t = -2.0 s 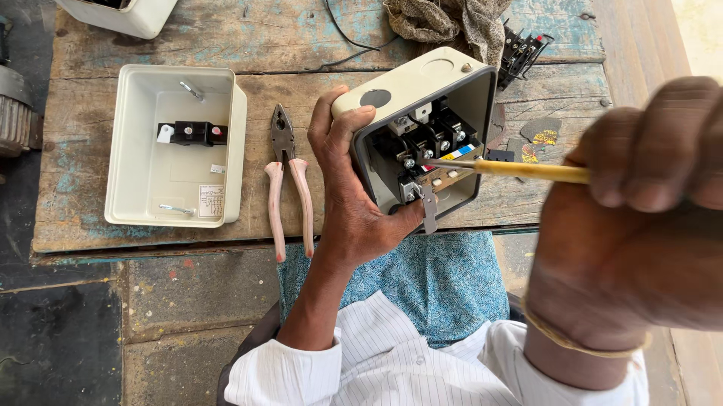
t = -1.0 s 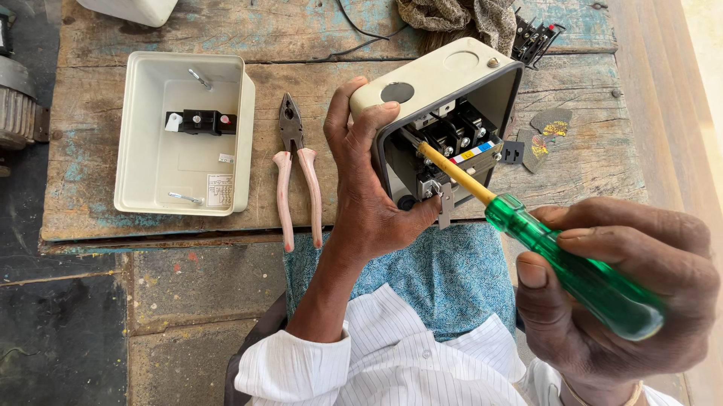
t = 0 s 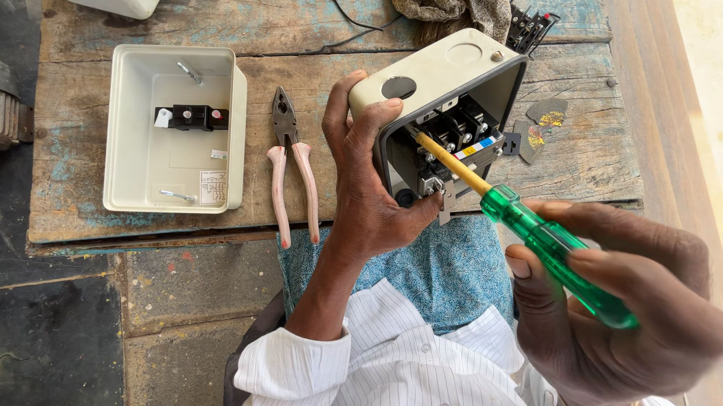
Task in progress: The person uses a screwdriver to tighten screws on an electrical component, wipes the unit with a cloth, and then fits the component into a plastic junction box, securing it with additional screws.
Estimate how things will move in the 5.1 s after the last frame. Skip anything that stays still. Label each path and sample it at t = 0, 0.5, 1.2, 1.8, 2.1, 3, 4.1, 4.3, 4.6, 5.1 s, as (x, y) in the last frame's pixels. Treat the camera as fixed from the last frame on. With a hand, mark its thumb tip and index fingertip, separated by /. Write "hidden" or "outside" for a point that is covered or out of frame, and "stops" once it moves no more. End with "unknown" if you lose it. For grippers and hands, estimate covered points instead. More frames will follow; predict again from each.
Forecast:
green-handled screwdriver with yellow shaft: (497, 202) (485, 211) (484, 196) (489, 188) (487, 190) (481, 186) (486, 178) (481, 176) (626, 190) (569, 145)
cream junction box with black contactor inside: (439, 124) (438, 126) (430, 122) (430, 121) (430, 119) (425, 118) (425, 119) (422, 121) (426, 117) (436, 117)
left hand: (437, 189)/(392, 113) (437, 187)/(394, 113) (437, 185)/(383, 112) (446, 183)/(378, 110) (441, 180)/(376, 108) (442, 180)/(375, 108) (438, 180)/(372, 105) (431, 179)/(369, 104) (444, 181)/(370, 101) (458, 184)/(379, 105)
right hand: (514, 248)/(595, 254) (497, 244)/(601, 256) (498, 237)/(593, 241) (500, 223)/(580, 219) (500, 229)/(581, 223) (503, 224)/(565, 219) (496, 211)/(561, 211) (500, 209)/(570, 206) (645, 231)/(672, 205) (609, 185)/(659, 184)

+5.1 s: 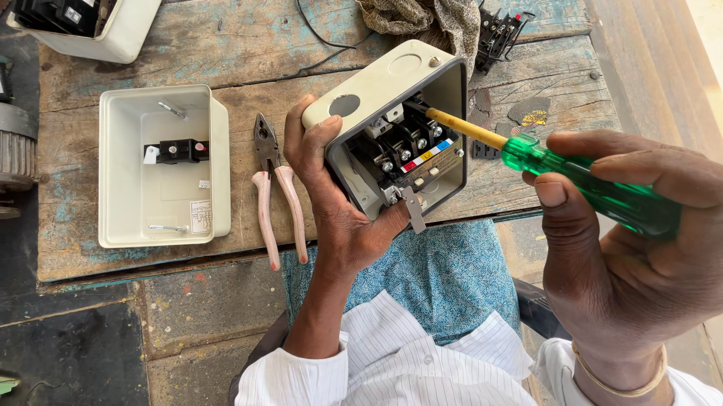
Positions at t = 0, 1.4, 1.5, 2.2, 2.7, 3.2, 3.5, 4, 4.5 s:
green-handled screwdriver with yellow shaft: (517, 150) (520, 150) (521, 150) (521, 149) (523, 146) (525, 143) (526, 129) (526, 125) (654, 65)
cream junction box with black contactor inside: (391, 133) (394, 140) (394, 139) (395, 138) (393, 139) (393, 138) (392, 138) (391, 136) (370, 136)
left hand: (425, 195)/(331, 129) (422, 196)/(338, 133) (422, 196)/(338, 133) (426, 202)/(336, 132) (423, 199)/(333, 133) (424, 202)/(333, 133) (422, 197)/(333, 131) (419, 197)/(326, 129) (381, 166)/(290, 89)
right hand: (561, 187)/(609, 183) (549, 181)/(626, 172) (545, 177)/(622, 167) (546, 176)/(618, 158) (557, 177)/(612, 153) (560, 173)/(620, 147) (559, 155)/(617, 129) (564, 142)/(612, 121) (639, 82)/(650, 86)

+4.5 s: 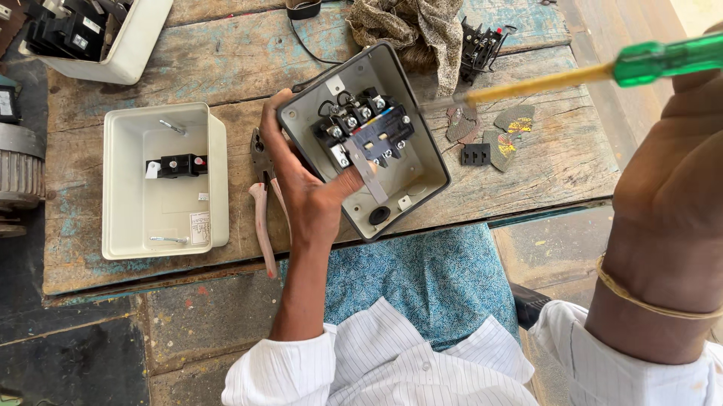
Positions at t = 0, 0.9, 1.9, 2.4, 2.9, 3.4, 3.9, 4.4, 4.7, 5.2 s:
green-handled screwdriver with yellow shaft: (621, 69) (446, 117) (440, 123) (422, 123) (427, 123) (420, 123) (421, 122) (420, 120) (416, 121) (412, 126)
cream junction box with black contactor inside: (364, 141) (382, 157) (379, 153) (378, 154) (381, 154) (379, 154) (381, 154) (382, 155) (383, 155) (384, 162)
left hand: (375, 169)/(288, 98) (370, 156)/(323, 106) (418, 149)/(415, 131) (433, 141)/(424, 129) (436, 141)/(426, 128) (433, 141)/(424, 124) (432, 148)/(423, 131) (431, 147)/(423, 134) (427, 144)/(423, 131) (425, 151)/(418, 143)
right hand: (607, 84)/(620, 88) (552, 59)/(481, 100) (521, 67)/(466, 97) (435, 114)/(451, 56) (432, 110)/(445, 64) (421, 127)/(440, 66) (411, 116)/(432, 68) (409, 106)/(424, 77) (410, 117)/(412, 75) (400, 84)/(410, 139)

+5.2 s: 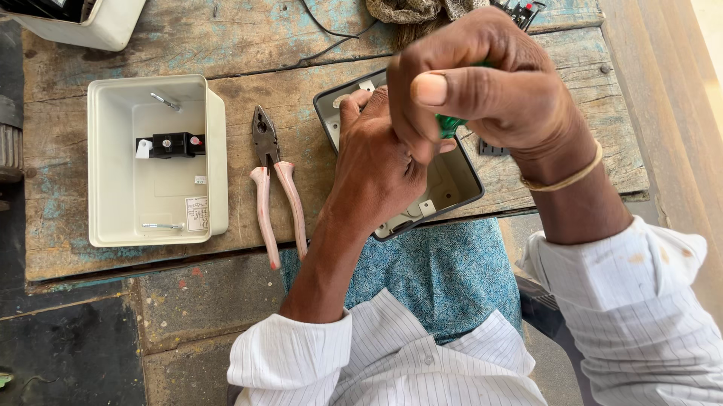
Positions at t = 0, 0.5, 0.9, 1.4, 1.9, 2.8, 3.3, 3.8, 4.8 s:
green-handled screwdriver with yellow shaft: (450, 122) (464, 117) hidden hidden hidden (643, 90) (474, 152) (454, 148) (512, 166)
cream junction box with black contactor inside: (399, 151) (399, 147) (404, 147) (400, 147) (401, 148) (396, 146) (396, 145) (361, 109) (352, 101)
left hand: (446, 141)/(438, 132) (442, 135)/(443, 127) (442, 140)/(441, 126) (443, 144)/(439, 129) (439, 142)/(439, 137) (324, 116)/(296, 78) (346, 129)/(340, 96) (311, 111)/(272, 45) (333, 120)/(254, 63)
right hand: (444, 70)/(443, 135) (474, 26)/(464, 89) (480, 25)/(454, 97) (464, 50)/(450, 125) (446, 72)/(475, 135) (483, 73)/(488, 80) (457, 157)/(457, 141) (419, 142)/(432, 117) (639, 205)/(601, 195)

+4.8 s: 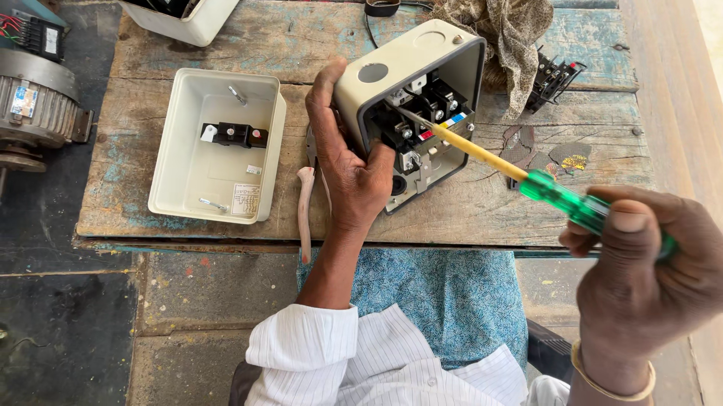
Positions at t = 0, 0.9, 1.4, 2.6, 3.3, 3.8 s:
green-handled screwdriver with yellow shaft: (535, 185) (478, 207) (484, 204) (476, 211) (472, 203) (471, 210)
cream junction box with black contactor inside: (411, 113) (424, 123) (431, 123) (425, 135) stops
left hand: (385, 132)/(337, 74) (402, 152)/(351, 85) (406, 156)/(360, 90) (400, 166)/(377, 104) stops
right hand: (642, 220)/(610, 219) (484, 236)/(527, 209) (496, 234)/(529, 204) (470, 208)/(492, 210) (463, 232)/(500, 248) (462, 224)/(496, 246)

